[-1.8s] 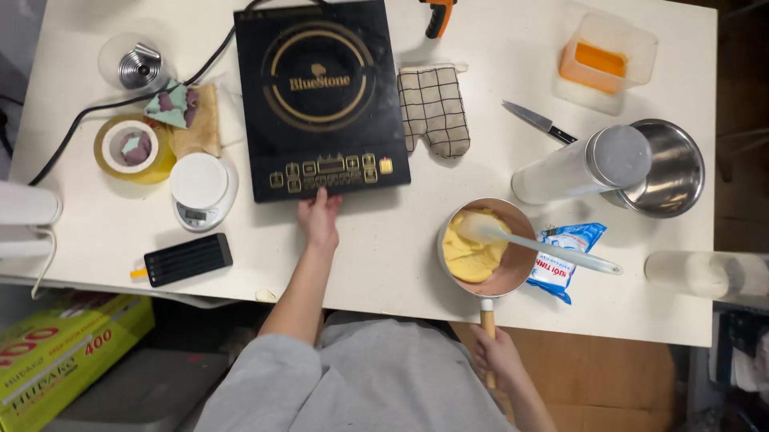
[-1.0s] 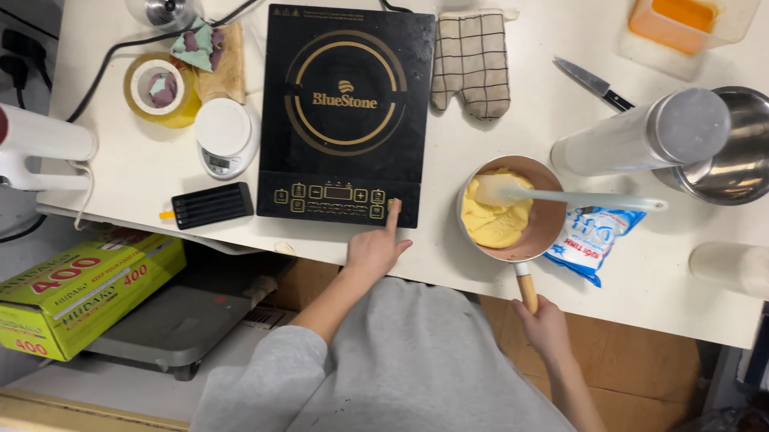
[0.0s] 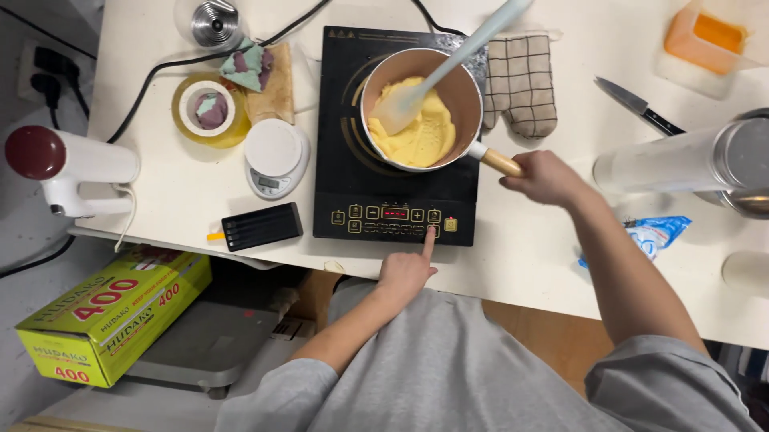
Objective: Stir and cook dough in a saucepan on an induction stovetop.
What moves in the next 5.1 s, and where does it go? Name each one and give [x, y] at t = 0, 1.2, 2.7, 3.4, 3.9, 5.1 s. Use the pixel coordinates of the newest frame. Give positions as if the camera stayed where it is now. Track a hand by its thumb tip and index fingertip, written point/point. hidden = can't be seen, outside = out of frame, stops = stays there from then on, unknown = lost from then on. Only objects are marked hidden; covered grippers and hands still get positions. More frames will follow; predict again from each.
saucepan with wooden handle: [422, 110] [402, 102] [402, 102] [454, 96] [456, 98] [429, 92]
pale blue silicone spatula: [451, 65] [451, 65] [460, 89] [511, 120] [528, 123] [480, 113]
yellow dough: [413, 127] [413, 127] [387, 127] [440, 106] [441, 107] [418, 101]
left hand: [436, 272]/[430, 229] [389, 252]/[373, 210] [395, 242]/[371, 211] [393, 240]/[370, 211] [396, 240]/[372, 213] [380, 242]/[373, 216]
right hand: [503, 184]/[514, 179] [513, 175]/[532, 152] [465, 56]/[463, 91] [545, 80]/[531, 115] [582, 94]/[556, 119] [513, 81]/[496, 109]

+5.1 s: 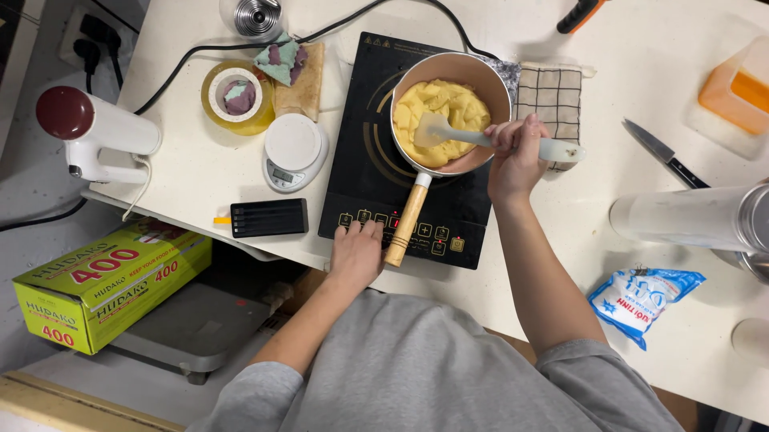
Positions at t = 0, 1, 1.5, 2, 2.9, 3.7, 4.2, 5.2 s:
saucepan with wooden handle: [451, 114] [450, 113] [429, 115] [439, 129] [438, 130] [441, 124] stops
pale blue silicone spatula: [499, 142] [570, 138] [476, 147] [459, 152] [542, 75] [502, 113] [506, 124] [547, 106]
yellow dough: [439, 121] [438, 119] [410, 115] [416, 126] [420, 140] [431, 126] [421, 124] [428, 132]
left hand: [380, 253]/[378, 226] [409, 236]/[404, 214] [358, 201]/[341, 202] [351, 182]/[335, 183] [361, 166]/[345, 160] [364, 165]/[350, 159] [364, 166]/[351, 161] [363, 157]/[350, 154]
right hand: [535, 116]/[514, 140] [638, 116]/[597, 151] [511, 139]/[513, 164] [482, 149]/[482, 169] [565, 21]/[558, 61] [532, 75]/[524, 104] [525, 83]/[519, 114] [597, 71]/[585, 101]

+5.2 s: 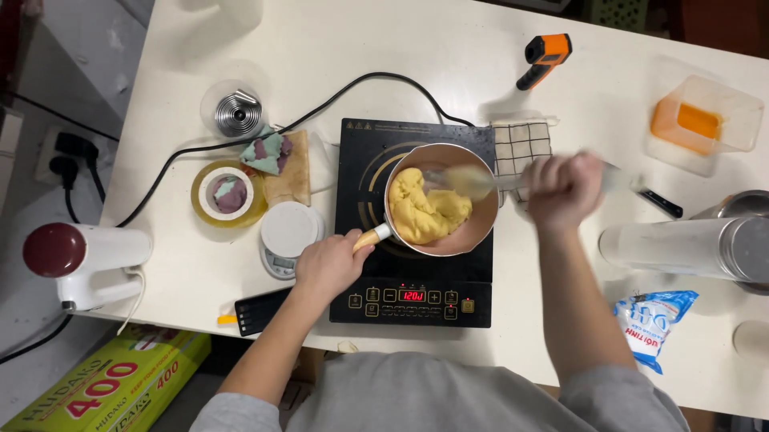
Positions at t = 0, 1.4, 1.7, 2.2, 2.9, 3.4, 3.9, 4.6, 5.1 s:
pale blue silicone spatula: [535, 180] [541, 183] [493, 197] [507, 219] [520, 176] [546, 201] [510, 208] [544, 191] [516, 190]
yellow dough: [427, 209] [430, 223] [429, 229] [413, 214] [427, 202] [424, 190] [416, 193] [435, 192] [423, 207]
left hand: [370, 246]/[354, 241] [379, 257]/[360, 261] [379, 256]/[359, 261] [382, 258]/[364, 262] stops
right hand: [581, 159]/[573, 181] [555, 169]/[559, 185] [524, 172]/[517, 189] [551, 192]/[539, 215] [536, 141]/[544, 163] [582, 181]/[573, 198] [546, 185]/[533, 207] [556, 183]/[556, 193] [505, 189]/[498, 187]

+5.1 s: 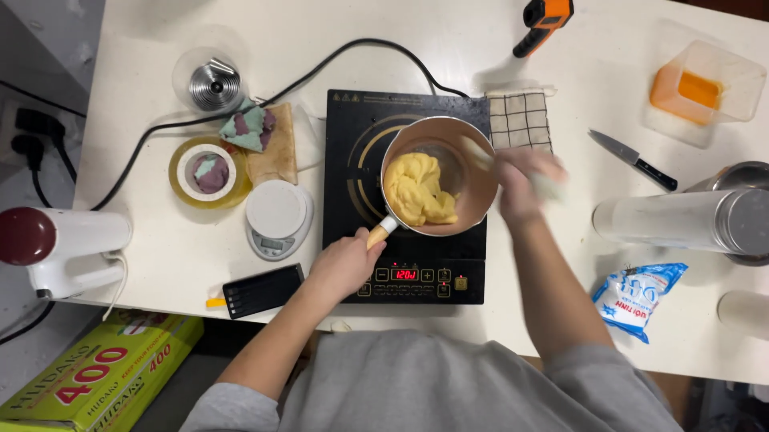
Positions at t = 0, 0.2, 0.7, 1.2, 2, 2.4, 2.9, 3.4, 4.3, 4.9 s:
pale blue silicone spatula: [514, 169] [429, 230] [535, 174] [551, 193] [500, 165] [490, 177] [466, 191] [539, 168] [420, 154] [493, 195]
yellow dough: [417, 190] [415, 187] [419, 197] [415, 187] [435, 181] [434, 185] [424, 183] [419, 191] [425, 202] [428, 189]
left hand: [382, 242]/[363, 246] [381, 245]/[362, 247] [392, 258]/[383, 264] [392, 259]/[383, 265] [388, 260]/[379, 264] [390, 258]/[381, 263] [393, 260]/[381, 266] [369, 238]/[348, 233] stops
right hand: [503, 168]/[496, 167] [409, 258]/[430, 257] [563, 130]/[566, 165] [606, 167]/[584, 194] [532, 134]/[528, 152] [537, 150]/[528, 162] [475, 194]/[470, 201] [590, 162]/[577, 170] [407, 146]/[411, 153] [524, 161]/[520, 190]

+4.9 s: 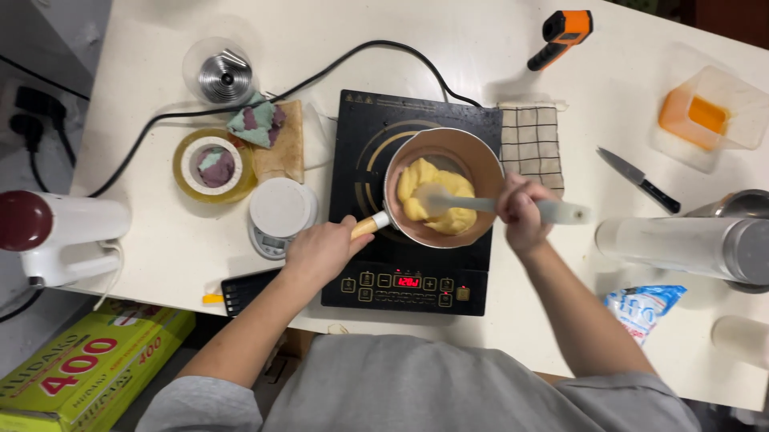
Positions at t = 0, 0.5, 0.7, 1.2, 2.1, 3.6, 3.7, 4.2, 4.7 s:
pale blue silicone spatula: [500, 206] [566, 187] [561, 184] [516, 183] [513, 199] [509, 182] [549, 202] [568, 196] [527, 206]
yellow dough: [435, 196] [452, 184] [444, 183] [425, 179] [419, 195] [430, 192] [437, 203] [431, 196] [446, 199]
right hand: [534, 175]/[528, 204] [557, 173]/[563, 187] [567, 161]/[561, 179] [540, 165]/[541, 186] [547, 182]/[539, 199] [548, 161]/[546, 181] [572, 183]/[572, 202] [610, 174]/[586, 195] [561, 195]/[555, 209]

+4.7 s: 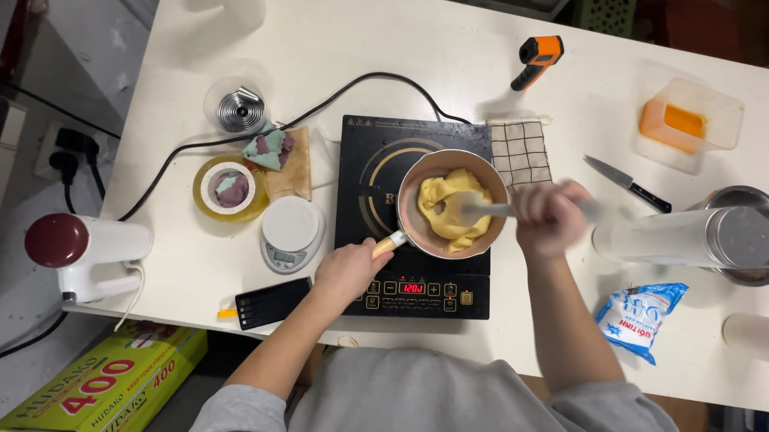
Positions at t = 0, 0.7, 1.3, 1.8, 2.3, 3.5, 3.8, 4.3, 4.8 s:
saucepan with wooden handle: [452, 204] [455, 205] [457, 207] [456, 209] [438, 205] [437, 197] [435, 200] [430, 195] [435, 201]
pale blue silicone spatula: [529, 210] [543, 216] [528, 222] [534, 218] [511, 212] [483, 207] [558, 191] [473, 191] [508, 184]
yellow dough: [453, 208] [455, 209] [461, 207] [446, 214] [429, 217] [432, 211] [440, 213] [415, 202] [429, 210]
right hand: [558, 196]/[555, 211] [572, 208]/[565, 220] [529, 214]/[533, 226] [559, 202]/[559, 219] [536, 199]/[536, 215] [531, 184]/[522, 204] [578, 176]/[572, 196] [507, 169]/[500, 188] [519, 174]/[517, 182]

